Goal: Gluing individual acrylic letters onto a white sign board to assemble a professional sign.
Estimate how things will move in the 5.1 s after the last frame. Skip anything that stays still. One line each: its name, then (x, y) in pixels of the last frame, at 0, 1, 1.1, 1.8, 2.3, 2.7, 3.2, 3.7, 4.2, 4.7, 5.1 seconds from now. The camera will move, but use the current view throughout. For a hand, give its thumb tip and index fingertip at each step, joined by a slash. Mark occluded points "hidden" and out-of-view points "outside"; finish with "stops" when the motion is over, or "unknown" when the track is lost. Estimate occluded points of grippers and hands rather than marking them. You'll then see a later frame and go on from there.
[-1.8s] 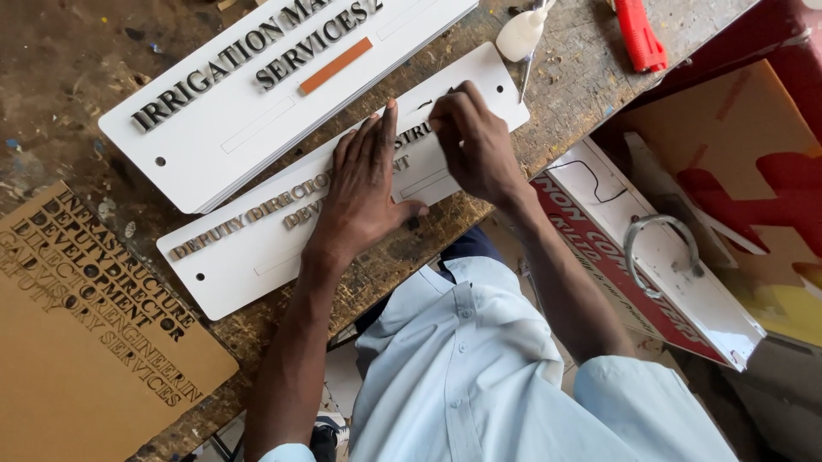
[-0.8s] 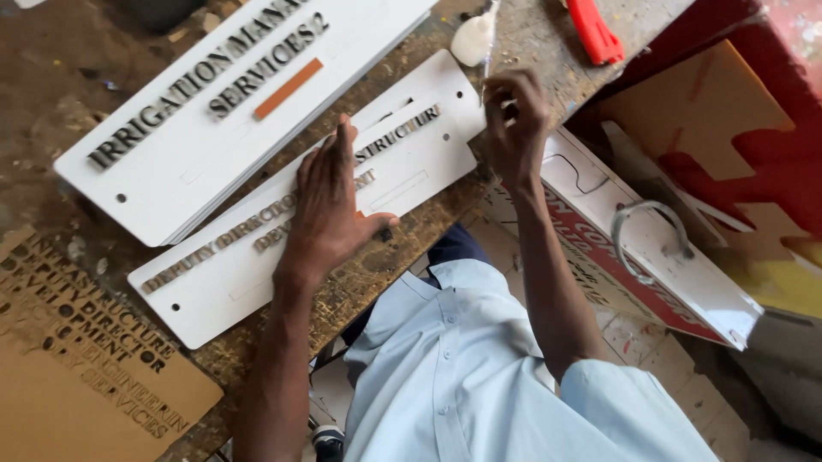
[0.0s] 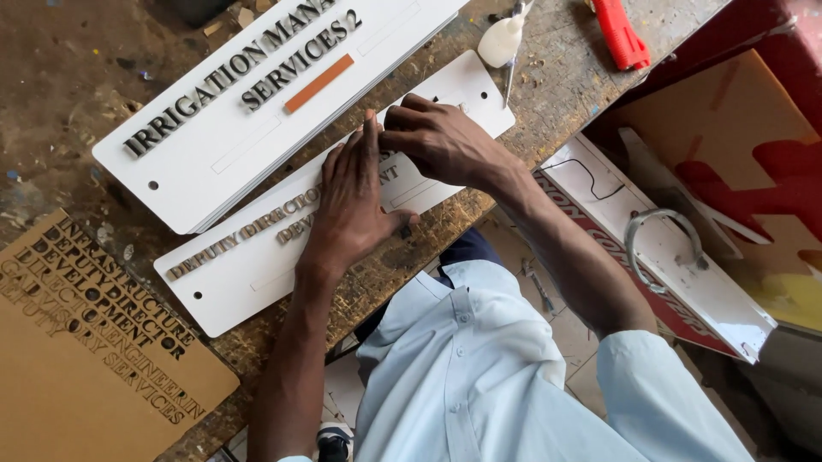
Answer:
left hand: (422, 226)/(368, 112) (421, 225)/(374, 114) (421, 226)/(375, 115) (399, 245)/(364, 127) (395, 238)/(362, 128) (398, 236)/(363, 129) (403, 238)/(362, 129) (403, 239)/(359, 128) (394, 236)/(359, 129) (396, 237)/(359, 130) (400, 241)/(359, 133)
right hand: (388, 144)/(381, 151) (528, 113)/(523, 100) (563, 101)/(562, 66) (421, 159)/(410, 152) (391, 155)/(381, 152) (390, 156)/(382, 152) (391, 157)/(384, 152) (394, 159)/(388, 158) (391, 156)/(382, 151) (392, 156)/(385, 150) (467, 115)/(465, 108)

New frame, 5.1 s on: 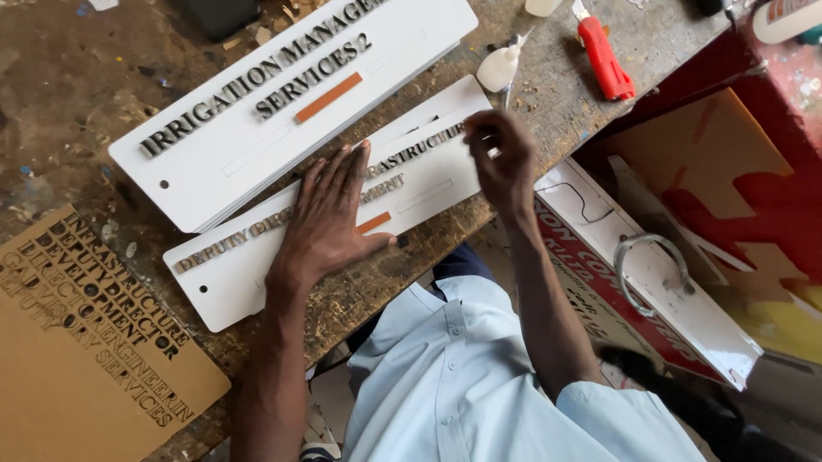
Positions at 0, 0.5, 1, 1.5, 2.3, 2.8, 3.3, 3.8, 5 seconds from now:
right hand: (467, 133)/(465, 126) (542, 104)/(539, 85) (398, 171)/(391, 167) (390, 177)/(383, 173) (398, 202)/(392, 200) (379, 172)/(374, 174) (376, 172)/(375, 175) (380, 166)/(371, 175) (381, 166)/(375, 162)

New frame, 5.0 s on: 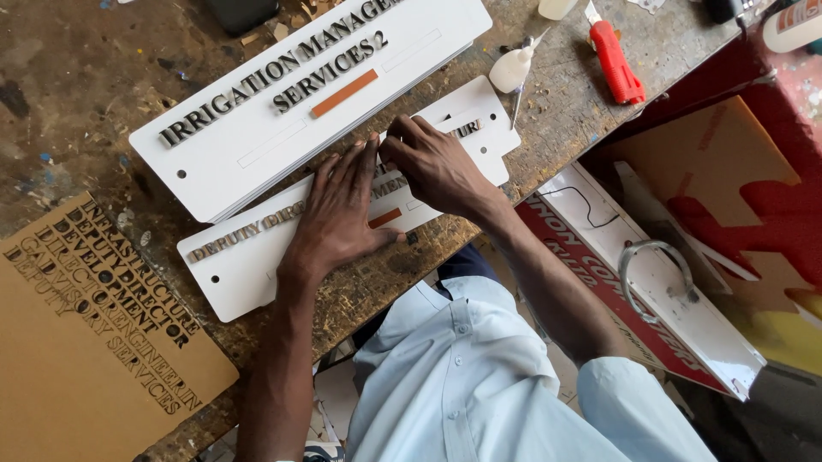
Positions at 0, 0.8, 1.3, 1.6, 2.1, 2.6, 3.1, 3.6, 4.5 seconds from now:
right hand: (393, 162)/(388, 158) (539, 106)/(547, 100) (470, 139)/(466, 127) (395, 161)/(393, 168) (396, 160)/(387, 168) (392, 163)/(388, 160) (384, 163)/(386, 162) (395, 158)/(398, 163) (393, 169)/(398, 170)

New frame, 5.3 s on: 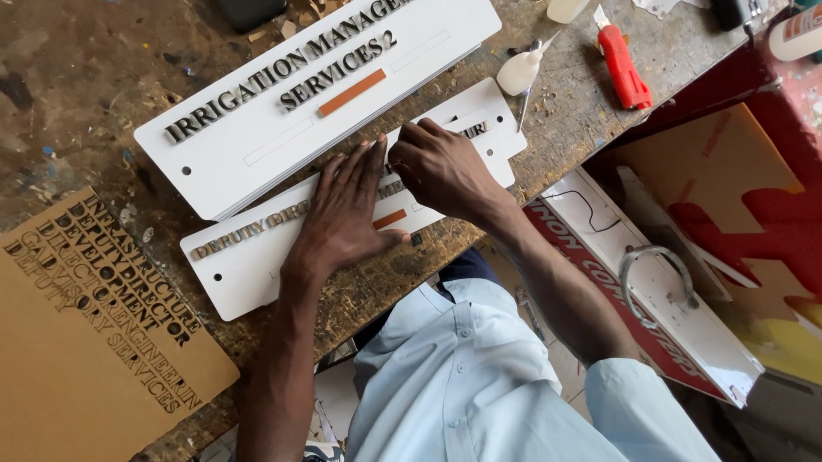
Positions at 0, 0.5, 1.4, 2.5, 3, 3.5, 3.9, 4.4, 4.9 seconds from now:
left hand: (417, 244)/(381, 137) (414, 246)/(379, 140) (420, 245)/(382, 139) (415, 241)/(384, 145) (419, 243)/(378, 138) (401, 229)/(369, 132) stops
right hand: (400, 169)/(402, 164) (401, 163)/(407, 167) (428, 166)/(429, 161) (520, 131)/(518, 128) (396, 169)/(397, 169) (386, 173)/(383, 174) stops

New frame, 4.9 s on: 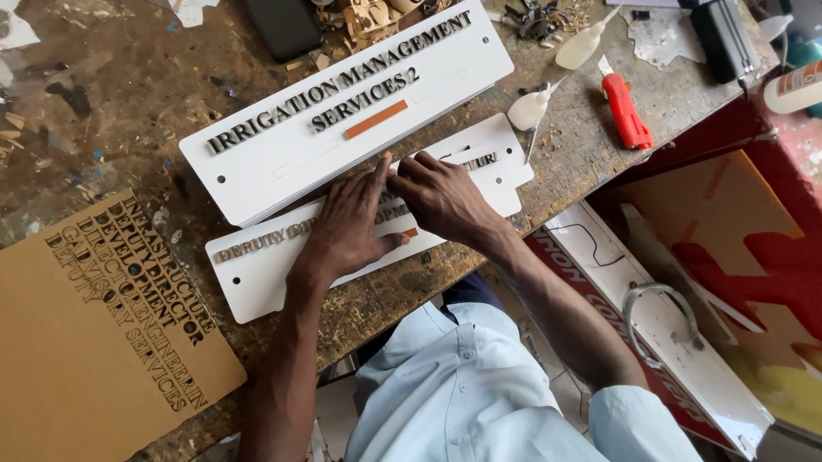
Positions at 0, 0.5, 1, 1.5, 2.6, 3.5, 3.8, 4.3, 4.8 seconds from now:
right hand: (403, 191)/(399, 193) (398, 194)/(395, 189) (401, 191)/(401, 187) (397, 190)/(402, 188) (473, 124)/(469, 122) (403, 193)/(398, 200) (407, 191)/(402, 197) (405, 191)/(403, 197) (416, 179)/(414, 176)

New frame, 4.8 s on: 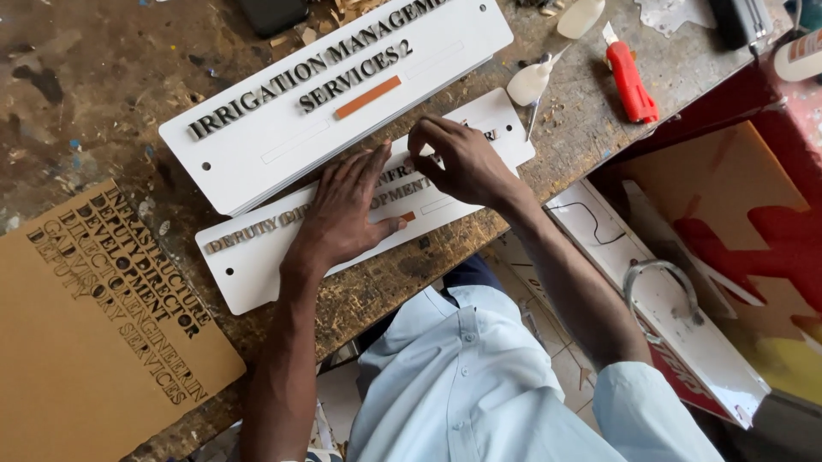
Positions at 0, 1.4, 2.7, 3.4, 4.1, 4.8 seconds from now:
right hand: (412, 161)/(410, 157) (401, 160)/(396, 168) (408, 140)/(409, 134) (387, 178)/(386, 174) stops

